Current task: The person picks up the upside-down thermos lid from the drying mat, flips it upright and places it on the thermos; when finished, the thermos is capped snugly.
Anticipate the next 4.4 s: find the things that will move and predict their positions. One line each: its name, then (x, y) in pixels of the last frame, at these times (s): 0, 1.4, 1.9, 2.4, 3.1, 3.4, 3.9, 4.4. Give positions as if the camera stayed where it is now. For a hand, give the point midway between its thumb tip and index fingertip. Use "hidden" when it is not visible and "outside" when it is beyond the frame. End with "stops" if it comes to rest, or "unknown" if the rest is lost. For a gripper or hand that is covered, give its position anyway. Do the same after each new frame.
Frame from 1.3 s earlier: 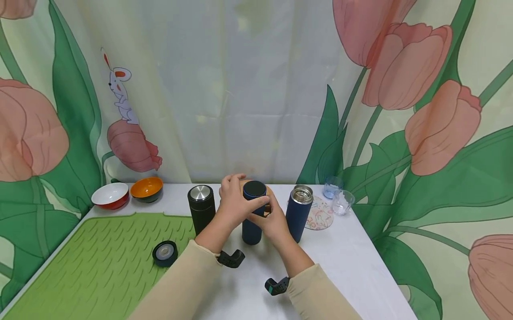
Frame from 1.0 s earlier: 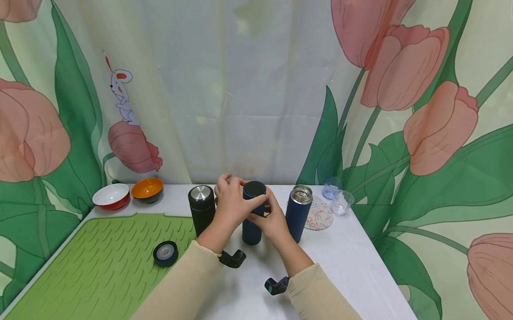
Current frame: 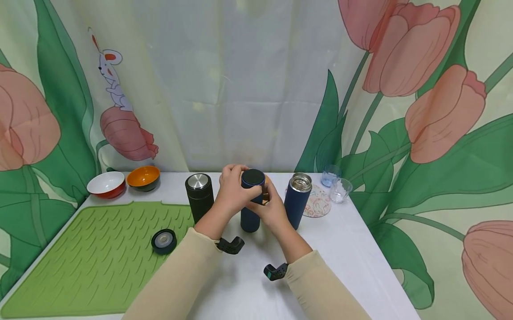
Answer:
left hand: (257, 179) (257, 181) (258, 181) (256, 179) (258, 209) (238, 233) (168, 232) (167, 246)
right hand: (252, 193) (252, 196) (252, 194) (251, 194) (253, 196) (257, 201) (264, 224) (268, 234)

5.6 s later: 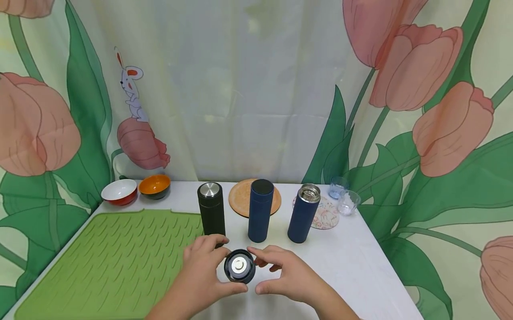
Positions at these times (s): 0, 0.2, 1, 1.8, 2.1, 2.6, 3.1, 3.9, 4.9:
navy thermos lid with silver top: (239, 266) (248, 268) (250, 262) (251, 261) (251, 260) (248, 261) stops
left hand: (242, 277) (251, 279) (252, 271) (250, 263) (252, 263) (251, 264) (248, 264) (251, 263) (255, 265)
right hand: (252, 267) (252, 268) (252, 264) (256, 259) (256, 259) (255, 259) (258, 262) (254, 259) (342, 214)

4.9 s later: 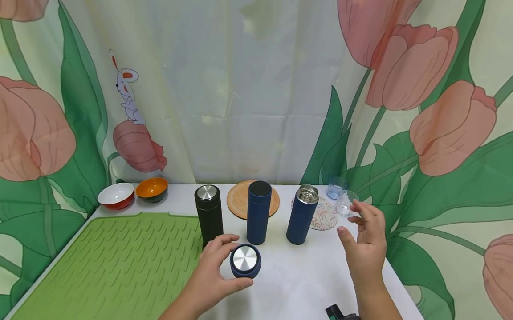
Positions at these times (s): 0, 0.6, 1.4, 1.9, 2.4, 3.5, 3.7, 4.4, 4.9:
navy thermos lid with silver top: (245, 260) (246, 262) (252, 259) (276, 212) (299, 199) (302, 201) (303, 201) (297, 201) (297, 202)
navy thermos body with steel rim: (302, 216) (302, 216) (295, 223) (292, 230) stops
left hand: (254, 267) (255, 269) (261, 265) (283, 218) (301, 204) (304, 211) (305, 211) (298, 210) (295, 207)
right hand: (341, 214) (309, 208) (297, 222) (293, 228) stops

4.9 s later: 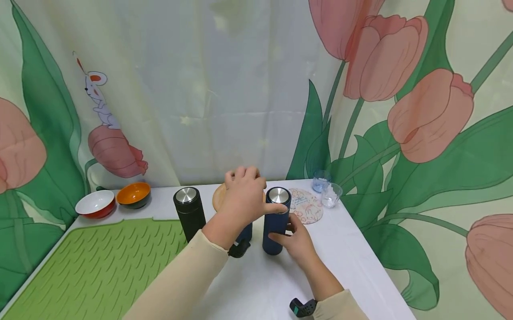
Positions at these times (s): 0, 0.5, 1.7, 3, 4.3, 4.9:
navy thermos lid with silver top: (278, 198) (278, 199) (277, 206) (276, 207) stops
navy thermos body with steel rim: (275, 227) (276, 228) (275, 235) (274, 239) stops
right hand: (276, 224) (276, 223) (275, 230) (274, 235) stops

